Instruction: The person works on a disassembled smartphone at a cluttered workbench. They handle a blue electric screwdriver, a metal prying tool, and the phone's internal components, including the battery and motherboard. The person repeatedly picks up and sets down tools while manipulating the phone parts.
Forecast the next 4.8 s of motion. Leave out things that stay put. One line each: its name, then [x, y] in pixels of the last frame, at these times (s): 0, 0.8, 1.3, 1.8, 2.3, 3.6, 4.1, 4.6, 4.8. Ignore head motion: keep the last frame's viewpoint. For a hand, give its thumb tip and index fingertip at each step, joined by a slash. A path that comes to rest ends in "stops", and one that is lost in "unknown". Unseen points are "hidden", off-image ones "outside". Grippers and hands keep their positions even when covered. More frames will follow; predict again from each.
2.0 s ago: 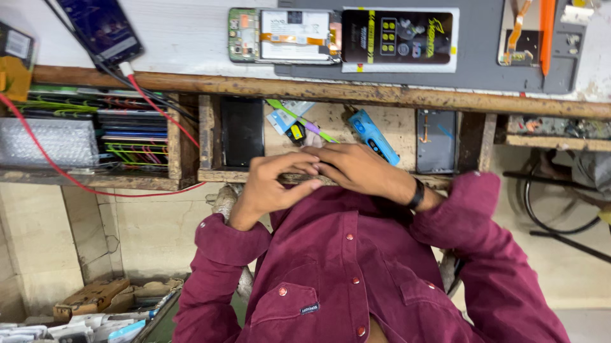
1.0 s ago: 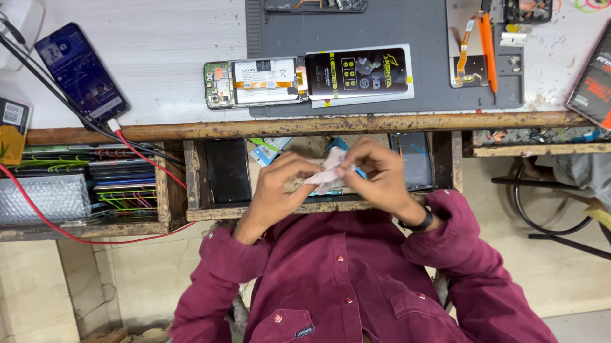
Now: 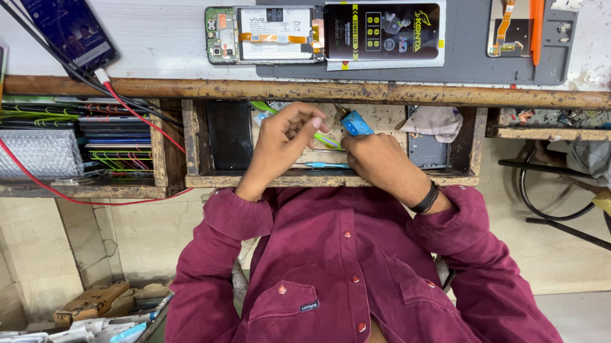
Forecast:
blue electric screwdriver: [358, 127] [358, 127] [358, 127] [358, 127] [358, 127] [359, 158] [251, 156] [235, 160] [235, 162]
slim metal prying tool: hidden [377, 134] [421, 120] [407, 129] [387, 155] hidden hidden hidden hidden
left hand: [318, 123]/[322, 117] [335, 145]/[336, 134] [295, 119]/[297, 135] [315, 133]/[312, 126] [337, 158]/[328, 152] [335, 166]/[336, 121] [243, 150]/[258, 135] stops
right hand: [353, 155]/[350, 151] [362, 141]/[364, 132] [407, 120]/[406, 114] [386, 129]/[386, 126] [372, 147]/[369, 145] [358, 180]/[356, 141] [353, 148]/[349, 136] [309, 142]/[295, 130] [310, 143]/[298, 138]

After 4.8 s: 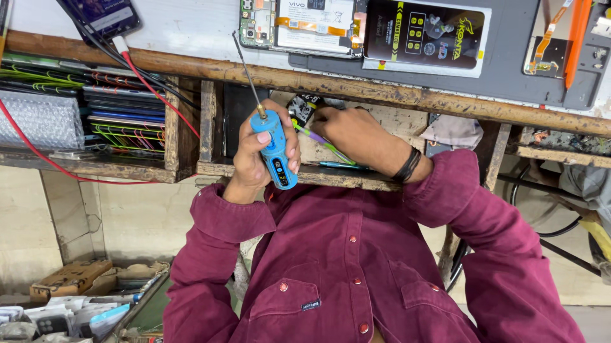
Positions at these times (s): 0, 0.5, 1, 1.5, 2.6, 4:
blue electric screwdriver: [273, 148] [304, 171] [358, 214] [355, 221] [350, 220] [354, 224]
left hand: [266, 134]/[284, 123] [291, 139]/[315, 126] [356, 187]/[365, 186] [351, 188]/[362, 191] [350, 192]/[361, 196] [348, 183]/[362, 192]
right hand: [328, 137]/[317, 130] [348, 135]/[352, 127] [380, 157]/[382, 145] [384, 163]/[378, 151] [390, 155]/[387, 147] [399, 160]/[393, 149]

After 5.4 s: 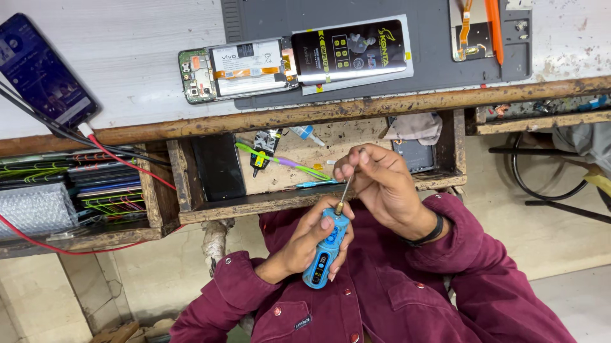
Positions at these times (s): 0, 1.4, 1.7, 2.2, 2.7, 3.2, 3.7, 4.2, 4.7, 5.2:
blue electric screwdriver: [327, 248] [323, 196] [325, 179] [344, 163] [369, 138] [388, 139] stops
left hand: [327, 222]/[347, 220] [292, 188]/[303, 165] [292, 182]/[297, 167] [296, 184]/[304, 171] [308, 194]/[309, 168] [228, 147]/[224, 144] [116, 7]/[118, 3] [151, 15]/[145, 19] [151, 23]/[144, 27] [154, 22]/[148, 26]
right hand: [380, 144]/[366, 155] [337, 202]/[314, 157] [330, 196]/[320, 160] [348, 181]/[338, 149] [370, 149]/[380, 128] [404, 70]/[401, 76] outside [424, 19]/[430, 17] [424, 29]/[433, 26] [376, 66]/[390, 8]

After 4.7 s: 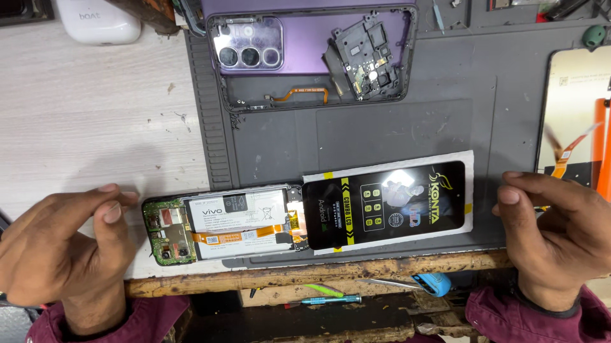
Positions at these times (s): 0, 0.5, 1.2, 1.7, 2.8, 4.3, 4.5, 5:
left hand: [109, 196]/[102, 189] [115, 192]/[108, 188] [117, 191]/[111, 186] [139, 189]/[129, 188] [130, 200]/[126, 192] [122, 199]/[124, 195] [118, 199]/[124, 196] [132, 192]/[133, 184]
right hand: [512, 189]/[527, 186] [432, 237]/[467, 159] [423, 239]/[458, 173] [429, 246]/[458, 168] [420, 237]/[454, 169] [420, 232]/[449, 172] stops

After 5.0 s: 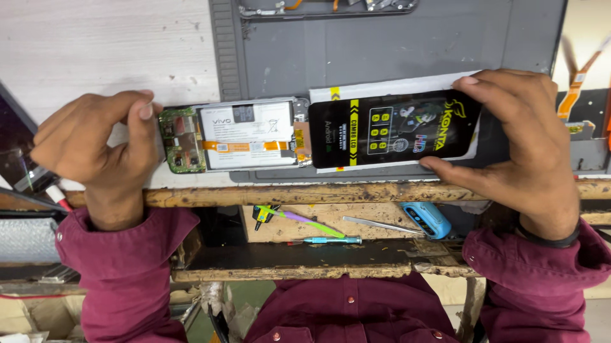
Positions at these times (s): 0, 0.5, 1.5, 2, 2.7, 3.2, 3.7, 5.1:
left hand: [141, 99]/[142, 99] [142, 99]/[146, 97] [147, 95]/[147, 100] [165, 103]/[153, 113] [109, 121]/[105, 125] [101, 123]/[91, 130] [136, 180]/[130, 166] [156, 178]/[134, 171]
right hand: [428, 162]/[461, 86] [426, 155]/[460, 82] [424, 169]/[457, 90] [420, 178]/[452, 98] [284, 254]/[304, 263] [280, 244]/[296, 254] [288, 227]/[299, 229] [288, 225]/[285, 221]

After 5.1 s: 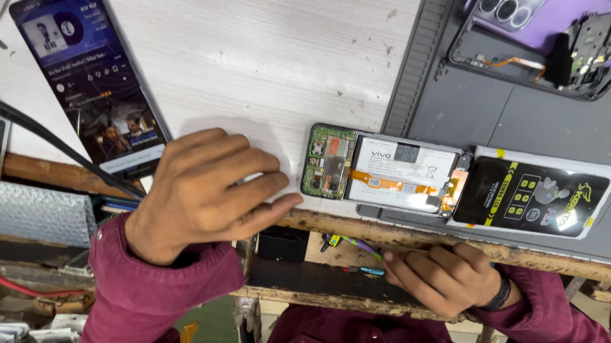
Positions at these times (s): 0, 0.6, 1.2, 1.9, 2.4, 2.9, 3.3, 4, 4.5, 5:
left hand: [297, 194]/[275, 181] [296, 160]/[272, 164] [287, 161]/[268, 164] [283, 165]/[268, 168] [268, 159]/[251, 162] [223, 161]/[207, 160] [242, 157]/[230, 156] [294, 168]/[262, 176] [281, 172]/[250, 192] [273, 97]/[263, 119]
right hand: [387, 258]/[395, 256] [405, 249]/[392, 240] [400, 251]/[393, 241] [402, 258]/[398, 245] [417, 271]/[427, 272] [431, 277]/[431, 272] [437, 288]/[432, 278] [417, 308]/[407, 294] [392, 291]/[423, 293] [403, 293]/[391, 291]

